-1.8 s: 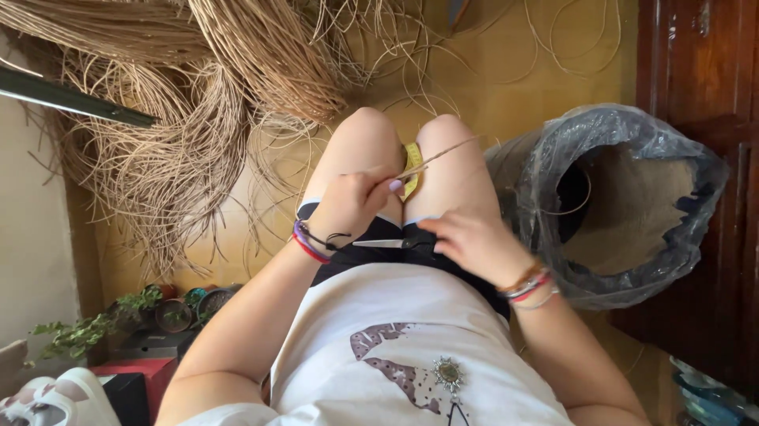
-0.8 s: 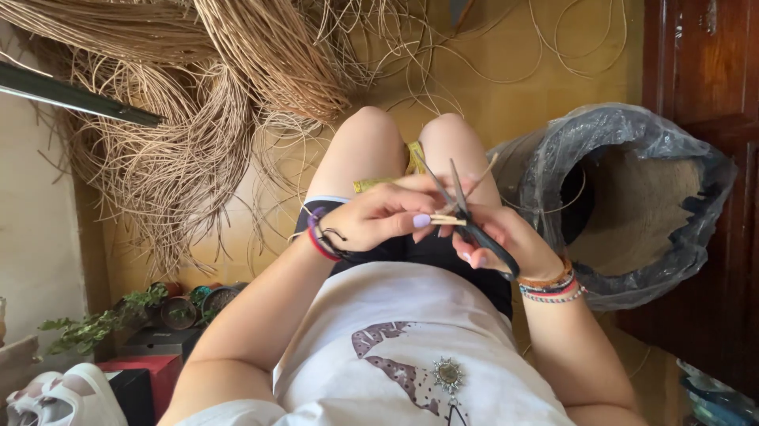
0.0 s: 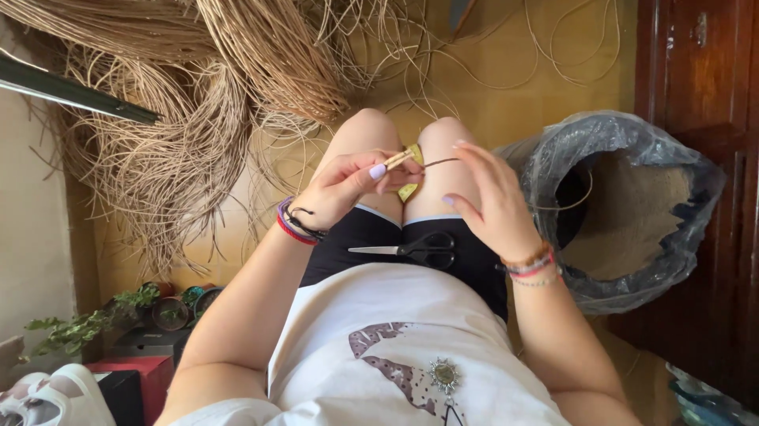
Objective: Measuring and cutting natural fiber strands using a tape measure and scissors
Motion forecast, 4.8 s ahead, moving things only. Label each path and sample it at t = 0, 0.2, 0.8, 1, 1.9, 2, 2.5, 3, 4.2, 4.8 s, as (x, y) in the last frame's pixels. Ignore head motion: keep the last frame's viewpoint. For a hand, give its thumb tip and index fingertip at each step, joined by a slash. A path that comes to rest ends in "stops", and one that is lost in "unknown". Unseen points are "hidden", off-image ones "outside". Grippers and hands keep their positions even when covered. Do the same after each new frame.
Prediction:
bunch of tan fiber strands: (394, 161) (379, 148) (378, 139) (381, 143) (449, 104) (479, 57) (458, 175) (437, 219) (453, 216) (484, 186)
long tan fiber strand: (451, 160) (445, 198) (497, 215) (495, 214) (611, 219) stops
left hand: (384, 166)/(383, 193) (367, 154)/(372, 182) (371, 151)/(378, 171) (374, 152)/(381, 173) (345, 138)/(344, 138) (350, 146)/(352, 151) (356, 143)/(356, 134) (371, 177)/(372, 172) (352, 159)/(357, 145) (370, 135)/(359, 128)
right hand: (444, 193)/(452, 151) (449, 196)/(444, 185) (429, 185)/(433, 192) (416, 190)/(422, 198) (544, 163)/(528, 188) (568, 143)/(552, 156) (549, 204)/(525, 242) (501, 239)/(495, 256) (532, 255)/(481, 209) (594, 236)/(548, 263)

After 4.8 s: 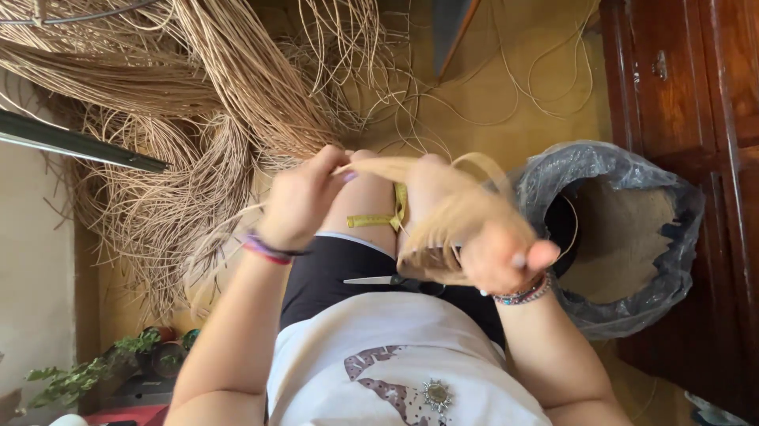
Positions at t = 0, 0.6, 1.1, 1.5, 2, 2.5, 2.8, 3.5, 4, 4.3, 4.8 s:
yellow tape measure: (391, 217) (391, 217) (391, 217) (391, 217) (391, 217) (391, 217) (391, 217) (391, 217) (391, 217) (391, 217) (361, 197)
bunch of tan fiber strands: (457, 213) (428, 247) (432, 183) (472, 159) (460, 187) (442, 228) (442, 193) (411, 244) (382, 45) (457, 101) (457, 101)
long tan fiber strand: (575, 234) (575, 234) (575, 234) (575, 234) (575, 234) (575, 234) (575, 234) (575, 234) (575, 234) (575, 234) (462, 241)
left hand: (354, 173)/(345, 167) (340, 174)/(338, 166) (343, 185)/(351, 189) (402, 224)/(397, 220) (395, 190)/(395, 195) (395, 191)/(385, 205) (408, 248)/(406, 235) (405, 225)/(397, 198) (393, 79)/(368, 54) (413, 179)/(422, 172) (369, 203)/(377, 198)
right hand: (551, 252)/(519, 281) (490, 291)/(447, 232) (390, 215)/(417, 207) (476, 195)/(466, 210) (528, 246)/(493, 228) (505, 303)/(493, 308) (398, 237)/(429, 228) (423, 231)/(430, 194) (458, 145)/(478, 114) (421, 208)/(419, 178) (404, 256)/(400, 243)

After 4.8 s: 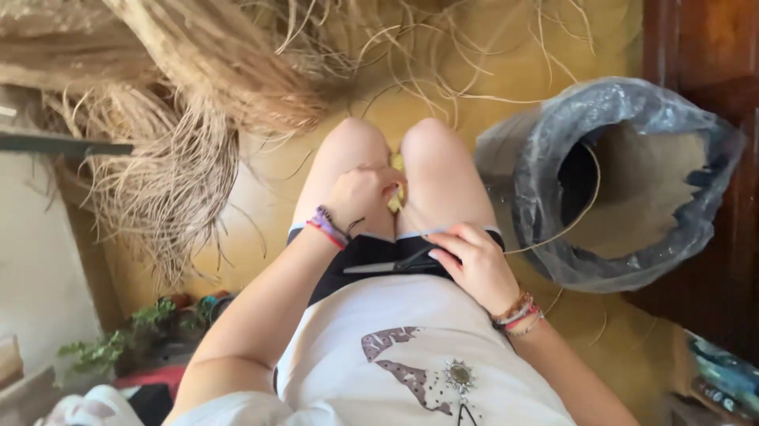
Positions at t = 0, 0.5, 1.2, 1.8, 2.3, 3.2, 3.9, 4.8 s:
yellow tape measure: (396, 189) (422, 191) (434, 165) (360, 218) (356, 211) (476, 249) (390, 256) (436, 275)
long tan fiber strand: (504, 252) (533, 269) (455, 135) (417, 187) (409, 180) (474, 223) (480, 243) (500, 259)
left hand: (394, 188)/(403, 183) (392, 204)/(386, 188) (456, 157)/(448, 144) (408, 174)/(407, 143) (380, 151)/(374, 139) (466, 226)/(462, 211) (477, 245)/(474, 236) (492, 268)/(488, 247)
right hand: (430, 252)/(427, 238) (442, 212)/(445, 211) (480, 174)/(467, 185) (451, 206)/(446, 223) (460, 196)/(453, 181) (503, 224)/(492, 225) (486, 242)/(478, 248) (505, 262)/(501, 268)

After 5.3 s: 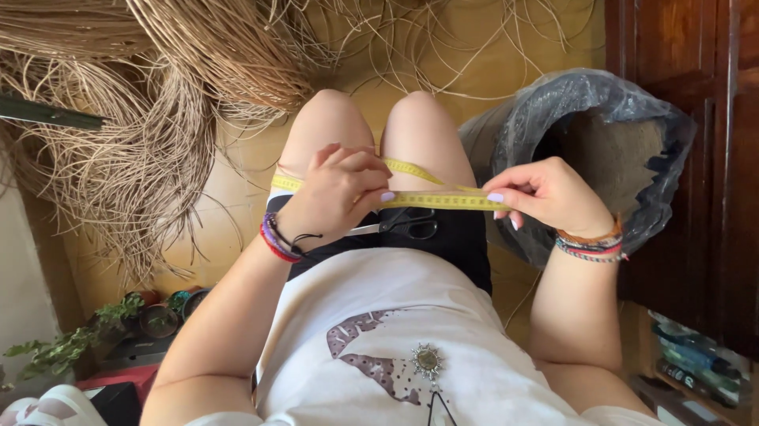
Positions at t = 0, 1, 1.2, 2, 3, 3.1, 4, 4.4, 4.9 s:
yellow tape measure: (433, 199) (400, 211) (318, 150) stops
long tan fiber strand: (436, 192) (411, 194) (434, 193) (377, 142) (413, 186) (435, 191) (429, 137) (373, 108) (376, 142)
left hand: (390, 196)/(385, 191) (375, 207)/(374, 199) (426, 201)/(421, 195) (193, 85)/(204, 80) (420, 221)/(426, 137) (441, 204)/(432, 178) (411, 166)/(409, 174) (389, 128)/(414, 162) (175, 76)/(219, 92)
right hand: (497, 197)/(481, 196) (448, 191)/(439, 195) (436, 196)/(431, 199) (535, 180)/(518, 180) (446, 190)/(442, 189) (444, 190)/(443, 196) (468, 149)/(462, 144) (424, 158)/(401, 139) (520, 145)/(506, 155)

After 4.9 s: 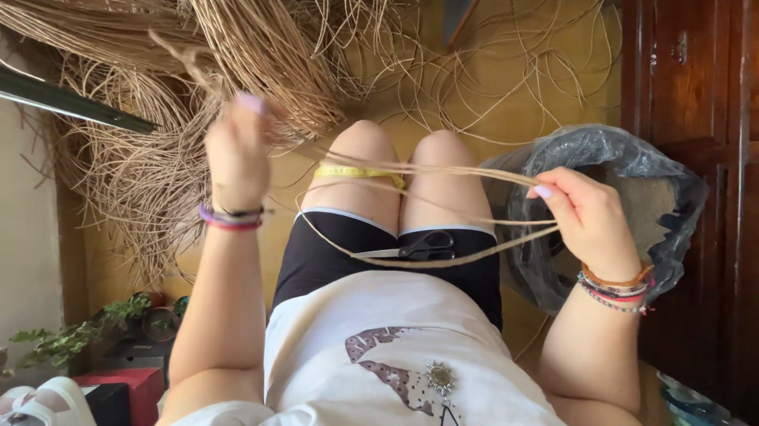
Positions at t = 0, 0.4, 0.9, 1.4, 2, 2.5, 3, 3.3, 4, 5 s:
yellow tape measure: (359, 172) (359, 172) (359, 172) (359, 172) (359, 172) (378, 175) (332, 179) (345, 196) (442, 206) (454, 163)
long tan fiber strand: (415, 169) (468, 209) (431, 195) (434, 194) (428, 188) (372, 147) (387, 144) (389, 158) (410, 130) (389, 169)
left hand: (250, 96)/(280, 113) (456, 215)/(463, 201) (391, 193)/(403, 137) (372, 210)/(384, 175) (399, 190)/(398, 189) (371, 181)/(367, 177) (428, 214)/(424, 204) (438, 210)/(437, 206) (398, 225)/(401, 231) (446, 233)/(449, 223)
right hand: (546, 186)/(532, 193) (484, 210)/(490, 215) (493, 213)/(496, 212) (494, 209)/(497, 219) (459, 199)/(455, 201) (439, 171)/(435, 180) (443, 169)/(435, 168) (446, 170)/(432, 174) (487, 166)/(479, 169) (437, 182)/(425, 183)

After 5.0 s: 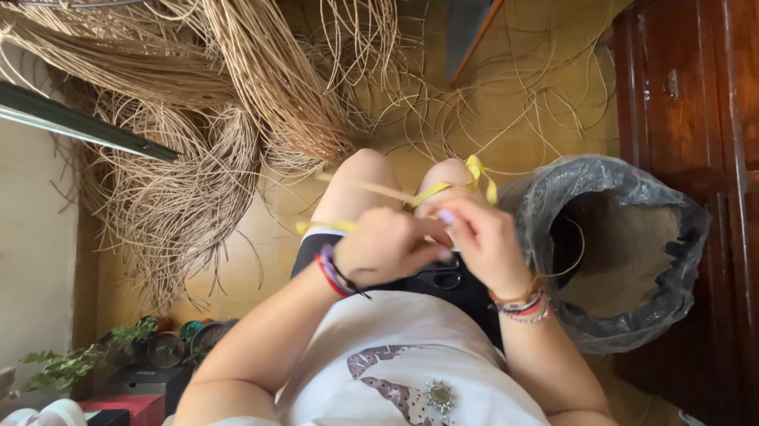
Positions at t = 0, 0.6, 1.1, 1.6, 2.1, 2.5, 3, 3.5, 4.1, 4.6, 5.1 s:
yellow tape measure: (451, 187) (449, 244) (451, 234) (449, 223) (445, 232) (454, 231) (440, 191) (440, 215) (439, 223) (462, 221) (439, 234)
long tan fiber strand: (391, 193) (416, 179) (415, 176) (397, 199) (419, 178) (416, 180) (395, 197) (401, 199) (421, 213) (367, 217) (411, 240)
left hand: (445, 252)/(448, 244) (411, 244)/(414, 234) (414, 238)/(414, 230) (439, 255)/(443, 244) (365, 212)/(375, 209) (447, 241)/(442, 223) (436, 216)/(437, 218) (433, 210)/(429, 221) (347, 176)/(347, 182) (448, 240)/(449, 235) (359, 213)/(378, 190)
right hand: (436, 205)/(425, 206) (491, 212)/(478, 213) (493, 212)/(483, 211) (458, 221)/(444, 218) (495, 216)/(488, 219) (467, 207)/(457, 207) (439, 212)/(427, 202) (439, 214)/(427, 202) (530, 240)/(523, 244) (456, 239)/(450, 242) (504, 244)/(497, 246)

